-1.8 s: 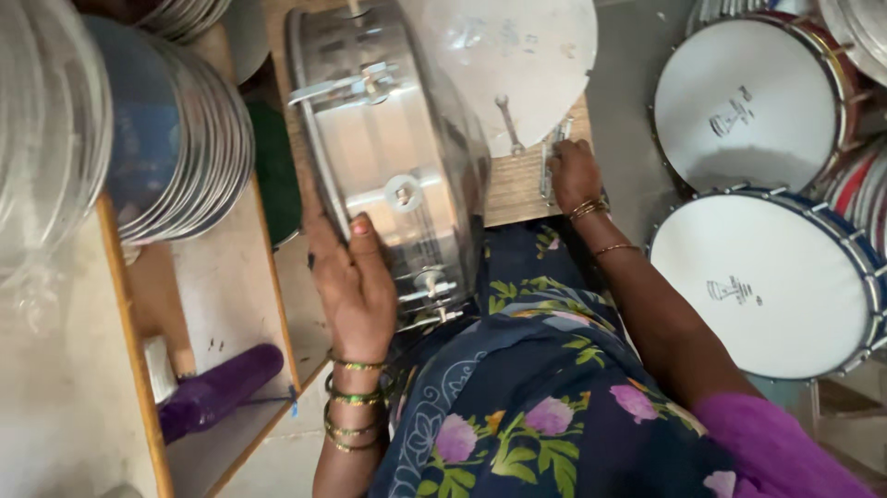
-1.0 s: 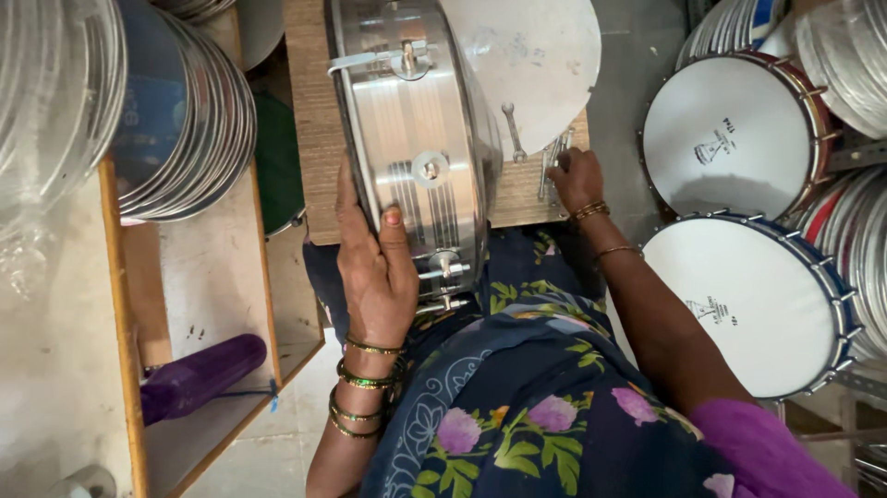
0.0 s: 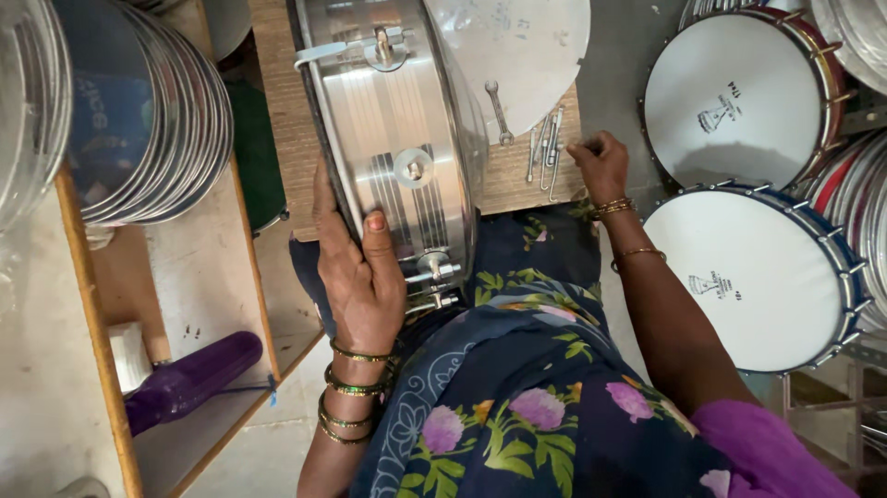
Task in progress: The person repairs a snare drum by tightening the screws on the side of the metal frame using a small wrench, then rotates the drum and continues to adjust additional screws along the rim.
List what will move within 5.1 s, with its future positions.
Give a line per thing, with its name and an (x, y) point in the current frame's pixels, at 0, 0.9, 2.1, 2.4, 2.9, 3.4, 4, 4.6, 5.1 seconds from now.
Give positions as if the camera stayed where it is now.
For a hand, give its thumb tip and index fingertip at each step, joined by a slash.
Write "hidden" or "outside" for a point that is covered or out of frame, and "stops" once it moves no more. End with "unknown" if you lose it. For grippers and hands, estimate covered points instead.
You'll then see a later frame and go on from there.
steel snare drum: (392, 145) (379, 154) (370, 164) (362, 173) (362, 188) (353, 201) (358, 173) (368, 165) (369, 158)
metal tension hook bolt: hidden hidden (502, 112) (329, 159) (299, 203) (308, 195) (355, 191) (370, 195) (374, 198)
left hand: (370, 213)/(319, 162) (355, 218)/(308, 176) (356, 215)/(300, 165) (364, 220)/(308, 169) (363, 219)/(311, 175) (364, 223)/(275, 179) (349, 207)/(264, 163) (354, 206)/(264, 163) (347, 213)/(283, 169)
right hand: (571, 143)/(578, 151) (576, 165)/(573, 157) (517, 73)/(504, 53) (315, 105)/(282, 108) (284, 193)/(237, 199) (313, 191)/(297, 175) (410, 168)/(392, 148) (419, 197)/(418, 174) (525, 115)/(530, 88)

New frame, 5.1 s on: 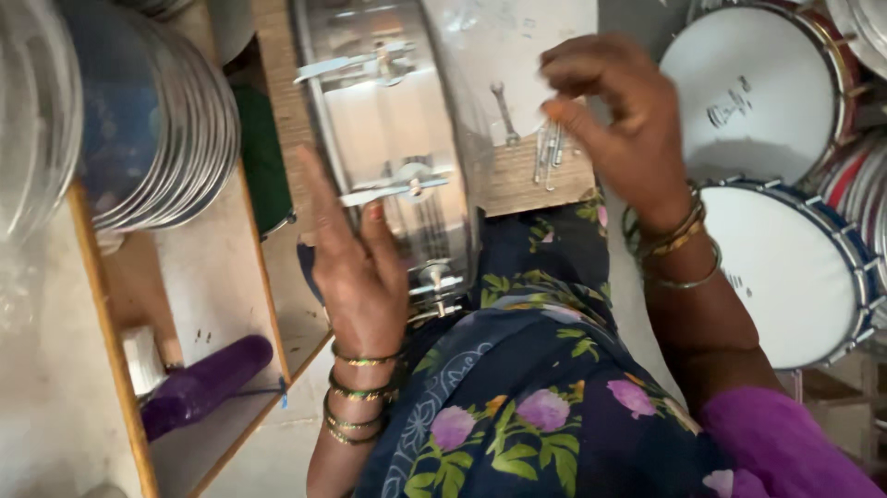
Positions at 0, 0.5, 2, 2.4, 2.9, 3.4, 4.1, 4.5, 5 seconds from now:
steel snare drum: (391, 149) (402, 141) (384, 156) (380, 162) (372, 169) (376, 165) (373, 163) (371, 166) (379, 165)
left hand: (368, 205)/(305, 160) (373, 208)/(308, 157) (366, 208)/(293, 161) (369, 205)/(288, 160) (367, 210)/(278, 166) (369, 206)/(279, 163) (364, 206)/(277, 166) (365, 206)/(273, 167) (370, 203)/(281, 164)
right hand: (544, 108)/(549, 82) (585, 157)/(587, 144) (451, 191)/(448, 169) (455, 186)/(457, 164) (453, 187)/(454, 159) (447, 197)/(467, 159) (444, 180)/(446, 156) (445, 186)/(462, 151) (455, 165)/(477, 82)

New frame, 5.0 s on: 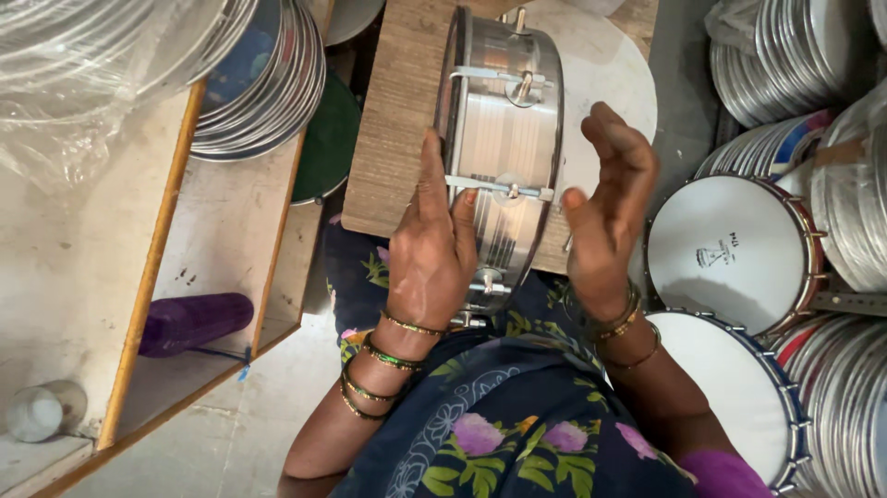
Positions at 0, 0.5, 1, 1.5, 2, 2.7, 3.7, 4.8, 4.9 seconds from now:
right hand: (562, 183)/(605, 126) (541, 208)/(557, 181) (531, 214)/(560, 179) (544, 238)/(569, 173) (551, 233)/(548, 173) (535, 211)/(546, 194) (575, 226)/(546, 175) (538, 199)/(539, 183) (536, 215)/(554, 188)

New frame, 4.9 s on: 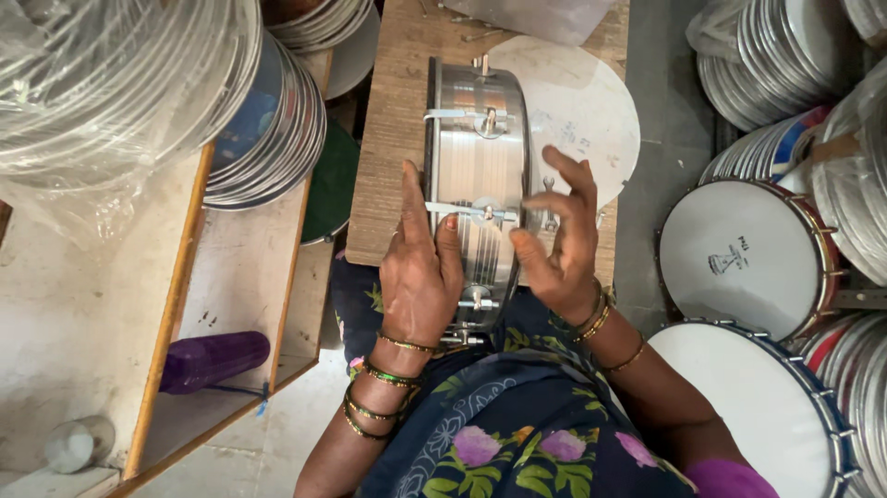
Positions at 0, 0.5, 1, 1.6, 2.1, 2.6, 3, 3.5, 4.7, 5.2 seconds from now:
steel snare drum: (477, 194) (476, 193) (477, 196) (475, 194) (477, 193) (477, 195) (475, 194) (476, 193) (457, 194) (467, 195)
right hand: (514, 231)/(528, 206) (544, 212)/(526, 192) (531, 235)/(511, 199) (543, 243)/(521, 195) (541, 240)/(516, 194) (503, 220)/(505, 203) (512, 216)/(512, 201) (504, 220)/(509, 205) (509, 210)/(515, 203) (491, 226)/(504, 209)

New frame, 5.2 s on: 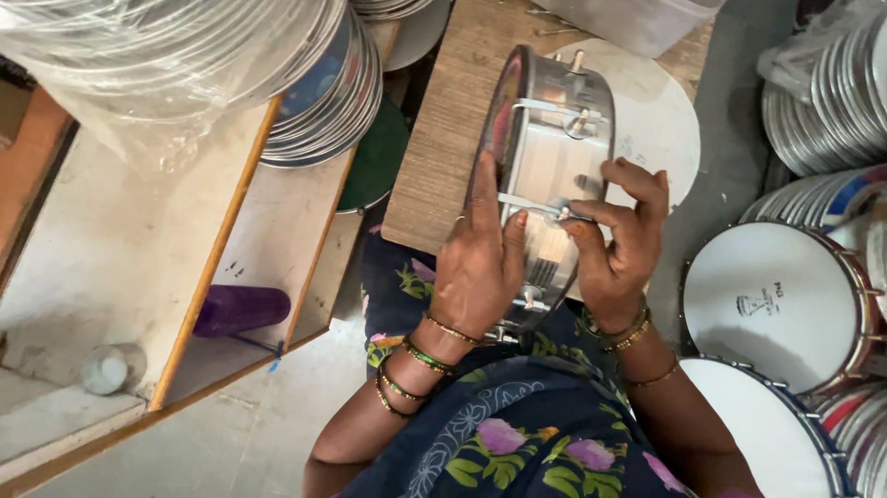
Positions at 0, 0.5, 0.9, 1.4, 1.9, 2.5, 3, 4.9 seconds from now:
steel snare drum: (543, 187) (550, 194) (549, 195) (550, 200) (523, 201) (491, 198) (498, 189) (510, 258)
metal tension hook bolt: (535, 206) (536, 209) (534, 232) (534, 254) (530, 243) (519, 216) (551, 186) (551, 186)
small metal nut: (565, 213) (564, 214) (553, 237) (552, 257) (541, 239) (528, 216) (560, 187) hidden
left hand: (522, 216)/(477, 155) (511, 193)/(462, 136) (541, 139)/(491, 85) (531, 163)/(493, 106) (511, 168)/(495, 132) (480, 143)/(429, 71) (479, 139)/(454, 119) (560, 153)/(563, 122)
right hand: (559, 222)/(576, 208) (559, 223)/(574, 208) (546, 249)/(562, 228) (550, 264)/(562, 248) (538, 256)/(547, 247) (533, 222)/(534, 224) (600, 182)/(599, 158) (392, 205)/(384, 207)

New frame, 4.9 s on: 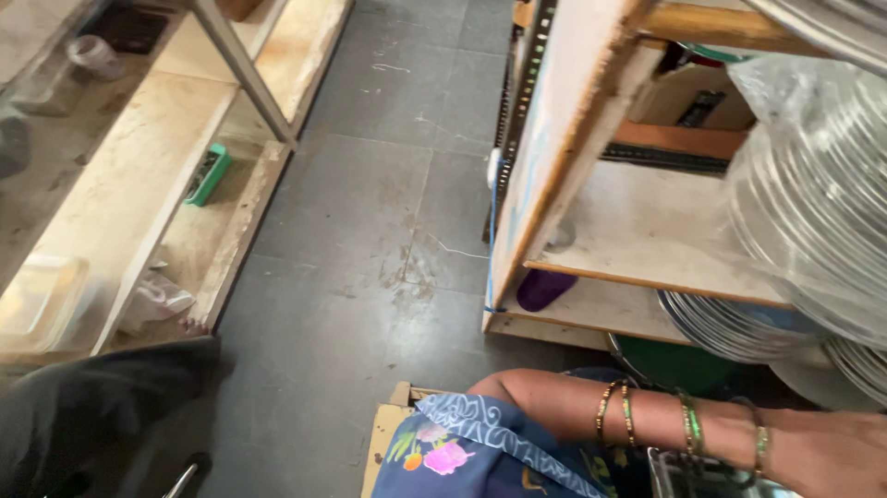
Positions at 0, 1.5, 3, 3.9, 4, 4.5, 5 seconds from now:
steel snare drum: (714, 477) outside outside outside outside outside outside
right hand: (660, 333)/(645, 325) outside outside outside outside outside outside

